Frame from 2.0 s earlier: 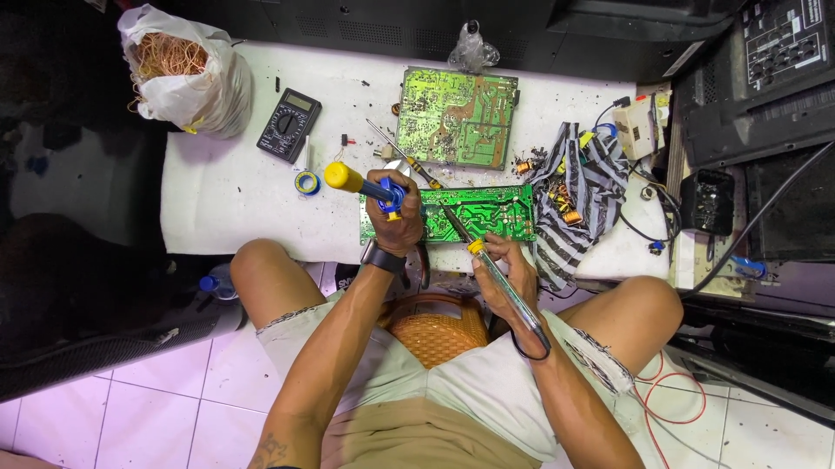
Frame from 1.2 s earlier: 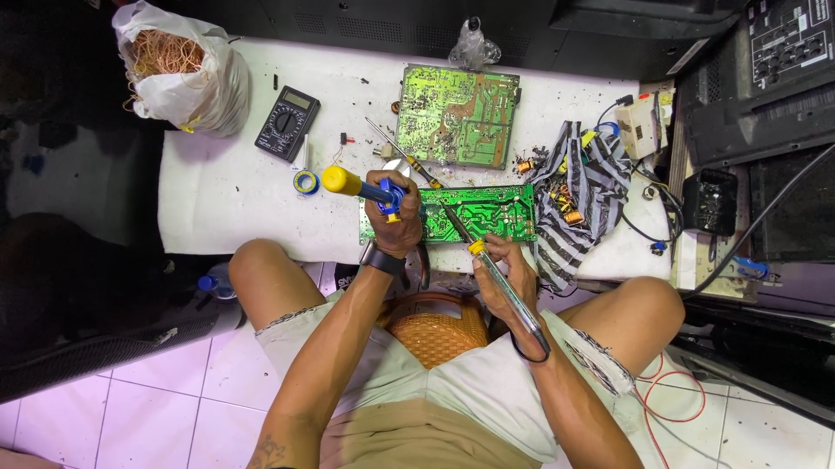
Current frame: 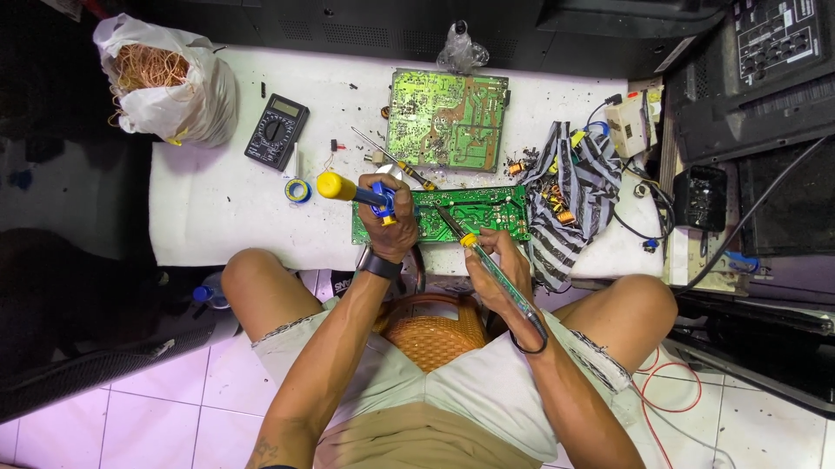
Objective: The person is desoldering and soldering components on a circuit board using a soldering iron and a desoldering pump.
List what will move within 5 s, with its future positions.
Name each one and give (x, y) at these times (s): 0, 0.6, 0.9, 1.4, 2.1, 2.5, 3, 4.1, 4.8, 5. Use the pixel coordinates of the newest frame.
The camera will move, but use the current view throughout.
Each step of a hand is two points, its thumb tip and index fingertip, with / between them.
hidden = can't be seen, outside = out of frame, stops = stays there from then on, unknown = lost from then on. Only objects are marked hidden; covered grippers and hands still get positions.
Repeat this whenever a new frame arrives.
blue and yellow desoldering pump: (376, 199) (374, 202) (373, 201) (375, 184) (400, 140) (406, 143) (382, 147) (321, 191) (325, 182) (335, 187)
soldering iron with yellow collar: (485, 261) (483, 259) (481, 259) (480, 260) (487, 262) (487, 263) (515, 266) (509, 268) (496, 273) (498, 271)
left hand: (404, 185)/(395, 187) (403, 187)/(395, 189) (405, 186)/(397, 187) (407, 178)/(397, 170) (429, 147)/(424, 125) (432, 153)/(429, 131) (416, 156)/(408, 136) (346, 209)/(322, 180) (335, 203)/(319, 176) (352, 198)/(338, 189)
right hand: (470, 253)/(482, 243) (468, 254)/(481, 243) (467, 254)/(480, 242) (465, 258)/(478, 247) (470, 257)/(483, 246) (468, 261)/(481, 249) (499, 255)/(508, 248) (493, 254)/(503, 244) (479, 263)/(489, 251) (482, 261)/(492, 251)

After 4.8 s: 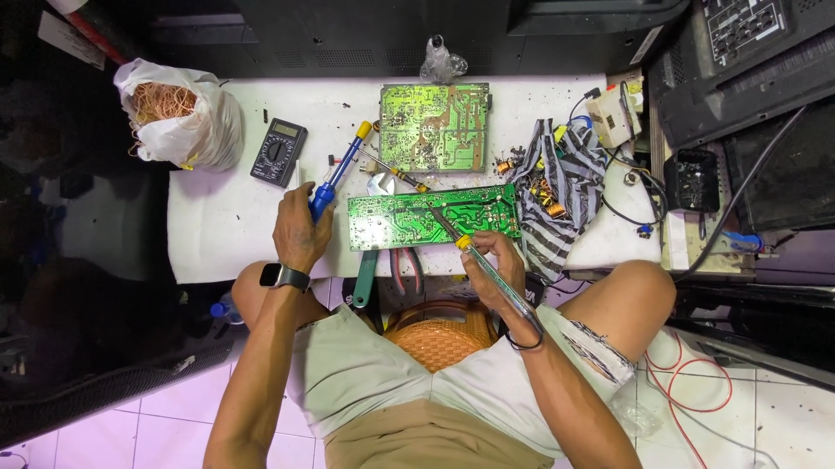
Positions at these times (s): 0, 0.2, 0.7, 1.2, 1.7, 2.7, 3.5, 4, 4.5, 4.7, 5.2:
blue and yellow desoldering pump: (324, 194) (333, 198) (340, 201) stops
soldering iron with yellow collar: (481, 262) (483, 259) (496, 252) (507, 247) (513, 245) (463, 195) (456, 197) stops
long green and brown circuit board: (433, 218) (433, 218) (434, 222) (433, 227) (436, 230) (329, 296) (293, 324) (288, 316) (299, 320) (308, 317) (354, 281)
yellow and black screwdriver: (391, 171) (391, 171) (391, 171) (391, 171) (391, 171) (391, 171) (391, 171) (387, 185) (397, 215) (424, 256) (443, 288)
left hand: (329, 209)/(312, 185) (344, 202)/(331, 195) (367, 221)/(345, 210) (363, 225)/(345, 217) (359, 234)/(345, 221) (289, 311)/(272, 303) (176, 351)/(95, 336) (140, 332)/(90, 297) (130, 292)/(129, 244) (151, 270)/(155, 224) (211, 232)/(217, 203)
right hand: (466, 254)/(476, 243) (468, 252)/(478, 242) (479, 240)/(490, 230) (495, 238)/(505, 228) (501, 239)/(514, 229) (482, 206)/(455, 186) (399, 197)/(404, 189) (389, 193)/(402, 186) (398, 229)/(413, 199) (425, 264)/(437, 235) (461, 301)/(461, 264)

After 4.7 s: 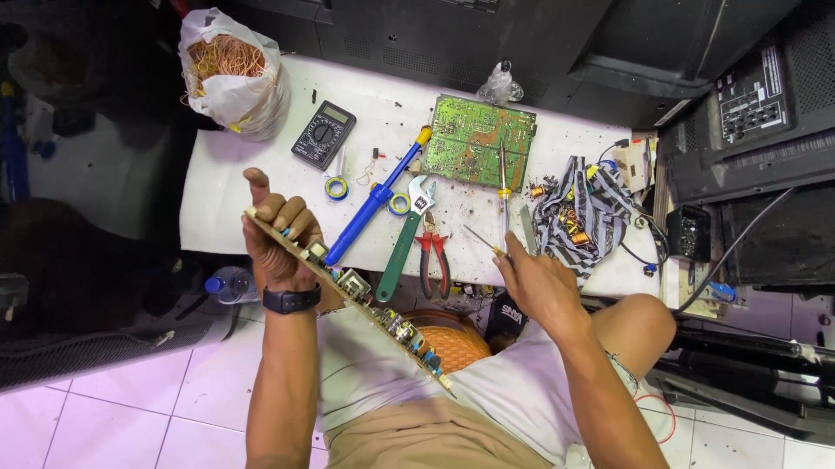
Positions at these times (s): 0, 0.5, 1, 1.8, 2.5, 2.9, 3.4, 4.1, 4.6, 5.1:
long green and brown circuit board: (355, 300) (398, 271) (378, 273) (460, 223) (392, 222) (389, 227) (386, 220) (412, 231) (390, 238) (385, 253)
yellow and black screwdriver: (500, 254) (502, 289) (542, 277) (562, 298) (517, 319) (504, 325) (487, 325) (490, 317) stops
left hand: (244, 220)/(249, 175) (293, 195)/(298, 167) (274, 192)/(283, 176) (412, 199)/(417, 211) (394, 215)/(420, 209) (397, 204)/(404, 206) (396, 212)/(418, 213) (392, 219)/(425, 202) (367, 221)/(395, 214) (373, 233)/(394, 228)
right hand: (501, 262)/(507, 238) (516, 303)/(517, 269) (539, 288)/(522, 291) (506, 316)/(538, 316) (519, 334)/(506, 317) (506, 345)/(503, 314) (488, 342)/(486, 314) (494, 336)/(489, 307) (502, 347)/(496, 319) (499, 342)/(492, 311)

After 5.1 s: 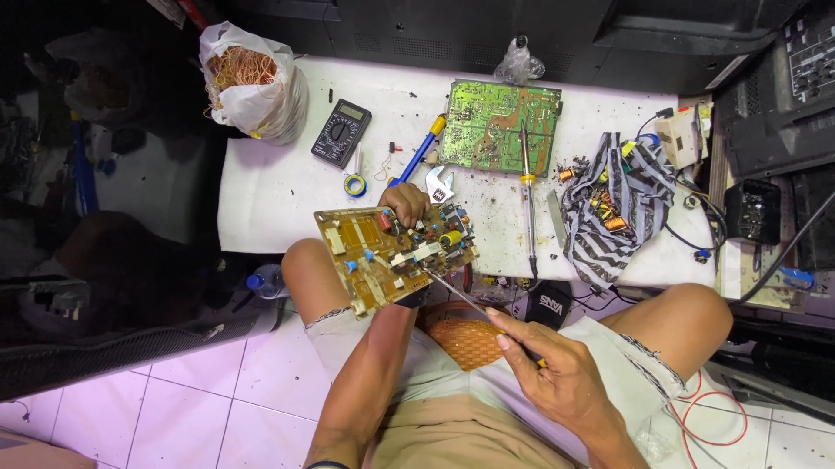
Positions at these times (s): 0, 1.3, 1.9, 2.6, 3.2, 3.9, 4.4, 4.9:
long green and brown circuit board: (398, 251) (406, 258) (404, 243) (421, 254) (421, 250) (441, 235) (447, 261) (444, 262)
yellow and black screwdriver: (493, 319) (486, 325) (497, 349) (459, 289) (458, 280) (515, 267) (512, 262) (498, 256)
left hand: (385, 232)/(407, 225) (380, 252)/(404, 237) (365, 207)/(390, 222) (413, 233)/(431, 227) (399, 221)/(427, 222) (378, 202)/(405, 196) (383, 239)/(429, 207) (376, 238)/(420, 213)
right hand: (502, 345)/(494, 313) (494, 354)/(492, 324) (504, 363)/(502, 339) (435, 318)/(458, 263) (439, 298)/(455, 253) (504, 277)/(514, 263) (504, 274)/(512, 263) (490, 270)/(494, 255)

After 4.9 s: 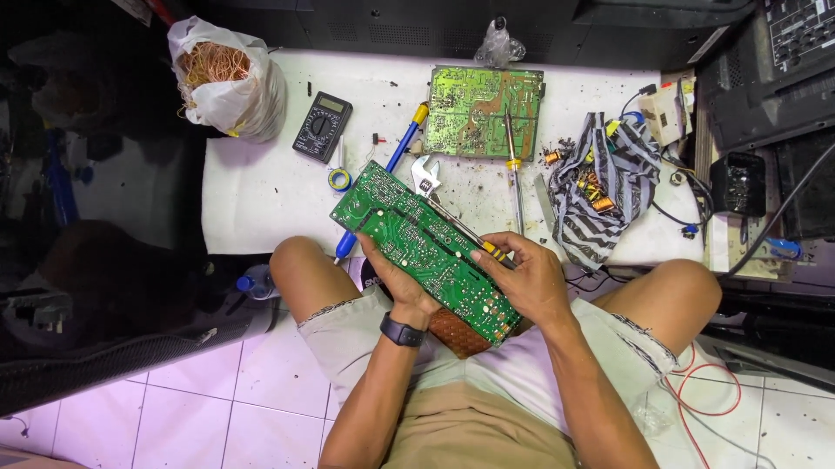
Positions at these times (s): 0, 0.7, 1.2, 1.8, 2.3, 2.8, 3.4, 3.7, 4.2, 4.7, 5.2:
soldering iron with yellow collar: (514, 181) (514, 181) (514, 181) (514, 181) (526, 179) (544, 182) (575, 224) (553, 232) (542, 235) (549, 226) (550, 223)
long green and brown circuit board: (429, 253) (425, 249) (430, 251) (451, 203) (462, 193) (470, 193) (484, 188) stops
yellow and black screwdriver: (483, 244) (485, 243) (487, 248) (557, 206) hidden hidden (532, 197) stops
left hand: (359, 232)/(404, 205) (358, 225)/(406, 201) (363, 218)/(414, 200) (403, 162)/(423, 171) (474, 146)/(435, 149) (446, 180)/(439, 163) (455, 196)/(441, 170) (457, 246)/(445, 220) (462, 248)/(447, 216) (453, 242)/(443, 214) (454, 241)/(445, 214)
right hand: (476, 259)/(480, 243) (472, 255)/(479, 243) (473, 260)/(480, 247) (552, 216)/(547, 207) (510, 212)/(520, 193) (542, 213)/(532, 200) (569, 239)/(578, 229) (552, 235)/(550, 221) (552, 237)/(548, 223) (565, 226)/(557, 215) (558, 224)/(556, 212)

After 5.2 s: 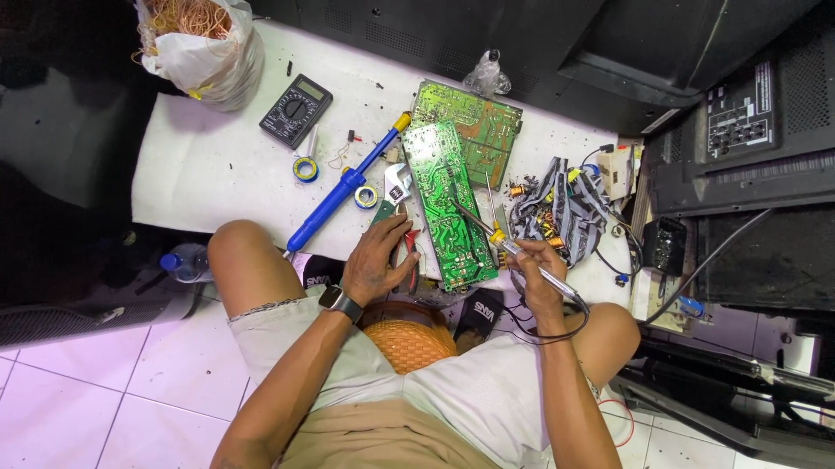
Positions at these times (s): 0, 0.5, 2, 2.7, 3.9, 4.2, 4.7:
blue and yellow desoldering pump: (352, 177) (352, 177) (345, 165) (407, 358) (431, 376) (448, 356) (409, 247)
soldering iron with yellow collar: (515, 251) (515, 253) (521, 257) (544, 345) (490, 349) (511, 322) (524, 254)
left hand: (417, 253)/(412, 225) (416, 251)/(414, 228) (353, 173)/(344, 153) (417, 390)/(425, 334) (468, 369)/(468, 361) (471, 370)/(488, 343) (437, 255)/(418, 233)
right hand: (518, 253)/(517, 241) (512, 251)/(517, 242) (511, 254)/(516, 242) (544, 352)/(540, 333) (493, 362)/(488, 335) (519, 334)/(504, 306) (521, 252)/(522, 244)

